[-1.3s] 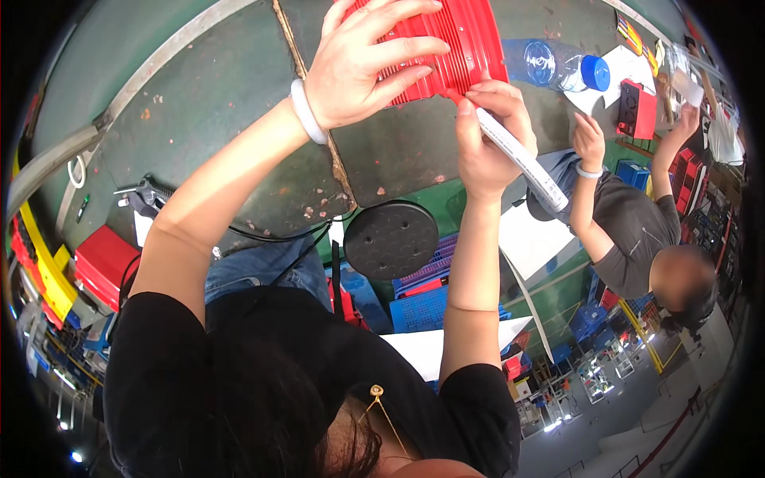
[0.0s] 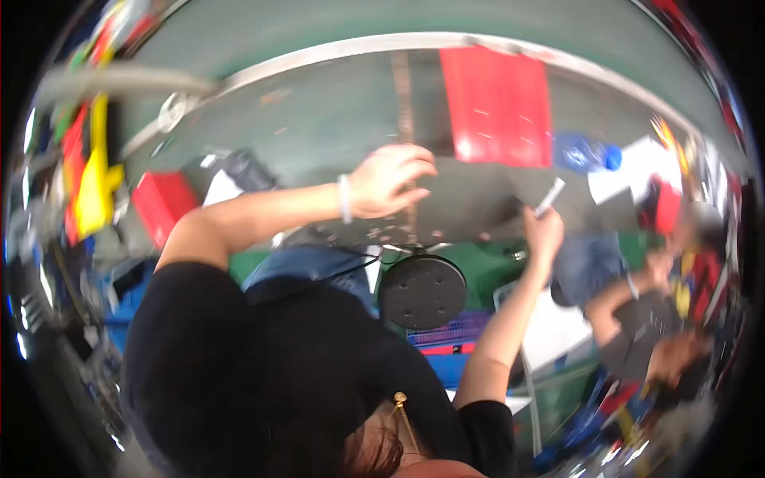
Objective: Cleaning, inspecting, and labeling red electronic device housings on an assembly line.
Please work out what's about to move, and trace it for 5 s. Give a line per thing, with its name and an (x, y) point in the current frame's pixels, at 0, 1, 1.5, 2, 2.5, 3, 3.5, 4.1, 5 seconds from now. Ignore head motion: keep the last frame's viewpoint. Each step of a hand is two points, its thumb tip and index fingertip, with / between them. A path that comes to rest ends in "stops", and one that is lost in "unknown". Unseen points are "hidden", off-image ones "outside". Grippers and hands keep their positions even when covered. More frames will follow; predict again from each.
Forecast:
white marker with red tip: (549, 197) (532, 172) stops
white sticker sheet: (222, 189) (211, 211) (357, 321) (457, 432) (398, 420) (385, 396) (400, 331) (404, 235) (392, 225)
left hand: (420, 192)/(429, 170) (216, 204)/(222, 191) (397, 216)/(427, 195) (503, 250)/(499, 244) (478, 229)/(468, 238) (474, 229)/(465, 237) (457, 210)/(440, 207) (412, 181)/(413, 189) (408, 178)/(408, 189)
right hand: (524, 203)/(532, 212) (445, 229)/(451, 229) (448, 220)/(461, 214) (513, 261)/(531, 255) (485, 254)/(498, 250) (480, 255)/(489, 251) (475, 237)/(482, 239) (524, 162)/(524, 161) (523, 162)/(525, 165)

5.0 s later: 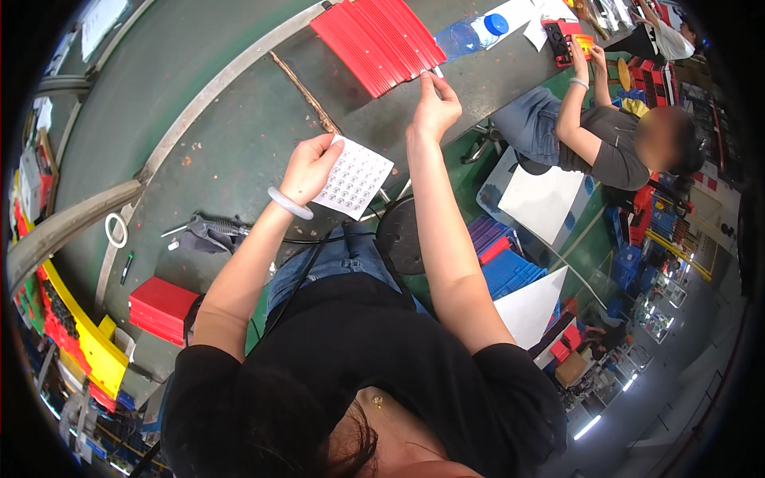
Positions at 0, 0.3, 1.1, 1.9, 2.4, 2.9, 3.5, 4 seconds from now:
white sticker sheet: (351, 177) (350, 179) (343, 178) (355, 176) (356, 186) (340, 173) (335, 172) (328, 172)
left hand: (340, 142)/(346, 152) (338, 144)/(344, 152) (331, 143)/(338, 151) (350, 142)/(357, 141) (353, 146)/(358, 148) (329, 141)/(334, 143) (324, 140)/(330, 141) (317, 139)/(323, 141)
right hand: (425, 71)/(428, 73) (425, 72)/(428, 74) (436, 75)/(428, 77) (370, 151)/(371, 134) (374, 154)/(377, 148) (396, 98)/(399, 93) (395, 91)/(398, 92) (397, 90)/(402, 92)

